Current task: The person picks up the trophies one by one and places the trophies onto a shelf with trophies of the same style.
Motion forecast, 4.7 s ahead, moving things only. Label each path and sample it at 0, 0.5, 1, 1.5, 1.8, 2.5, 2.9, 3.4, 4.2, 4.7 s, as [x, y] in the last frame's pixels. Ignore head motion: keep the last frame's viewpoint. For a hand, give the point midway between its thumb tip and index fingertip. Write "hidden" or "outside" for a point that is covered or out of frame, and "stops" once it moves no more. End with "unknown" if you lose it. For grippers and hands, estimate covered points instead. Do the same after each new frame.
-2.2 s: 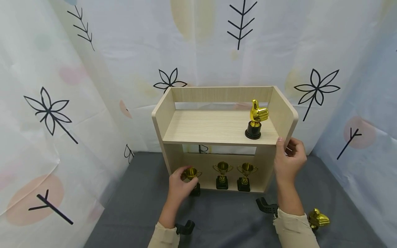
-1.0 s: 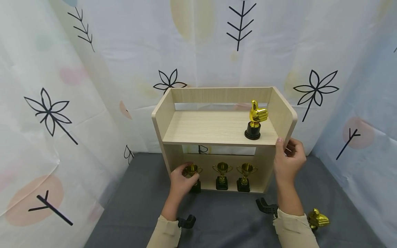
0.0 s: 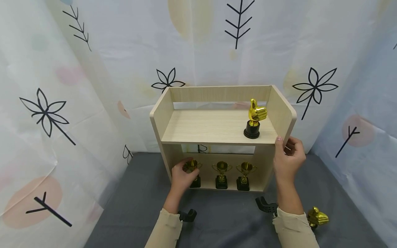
left hand: [195, 165] [195, 165] [195, 165] [194, 164] [194, 164] [190, 165] [187, 166] [185, 167] [177, 160] [168, 153]

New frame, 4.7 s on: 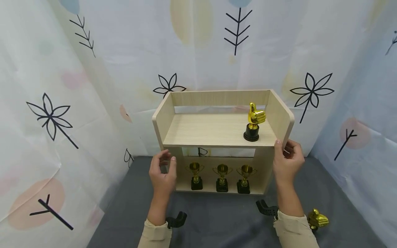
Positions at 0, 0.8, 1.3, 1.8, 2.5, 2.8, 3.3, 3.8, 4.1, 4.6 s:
left hand: [169, 155] [159, 139] [170, 134] [169, 135] [167, 136] stops
right hand: [282, 140] [282, 140] [282, 140] [281, 140] [281, 140] [281, 140] [289, 153] [288, 166] [287, 175] [281, 187]

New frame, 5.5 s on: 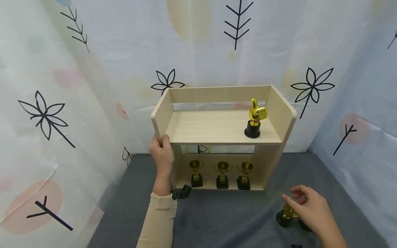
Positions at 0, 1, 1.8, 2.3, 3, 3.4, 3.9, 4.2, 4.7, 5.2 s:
right hand: [285, 194] [286, 203] [285, 208] [286, 209] [287, 209] [287, 211] [287, 213] [286, 212] [289, 213] [291, 215]

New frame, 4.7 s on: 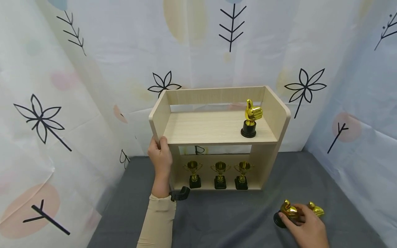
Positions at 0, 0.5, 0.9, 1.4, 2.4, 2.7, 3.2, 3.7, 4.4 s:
gold thumbs-up trophy with black base: [286, 213] [286, 213] [286, 213] [284, 210] [275, 199] [270, 196] [265, 191] [263, 185] [261, 182]
right hand: [286, 211] [288, 213] [288, 212] [286, 209] [277, 196] [271, 193] [264, 188] [265, 182] [263, 176]

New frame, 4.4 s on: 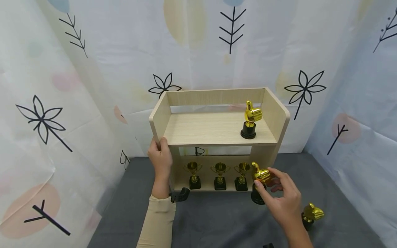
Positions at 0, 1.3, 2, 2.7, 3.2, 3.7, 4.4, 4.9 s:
gold thumbs-up trophy with black base: [261, 183] [258, 171] [252, 164] [245, 158] [241, 152] [240, 145] [239, 134] [236, 131]
right hand: [262, 177] [259, 164] [255, 158] [249, 150] [244, 144] [242, 137] [244, 127] [240, 124]

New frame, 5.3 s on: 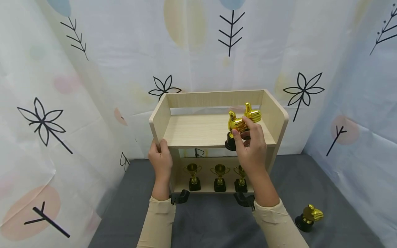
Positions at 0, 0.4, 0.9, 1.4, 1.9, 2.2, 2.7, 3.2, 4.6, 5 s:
gold thumbs-up trophy with black base: [234, 130] [231, 128] [228, 126] [225, 124] stops
right hand: [238, 125] [234, 123] [230, 121] [228, 119] [227, 118] [226, 118] [227, 118] [228, 119] [235, 130] [242, 143]

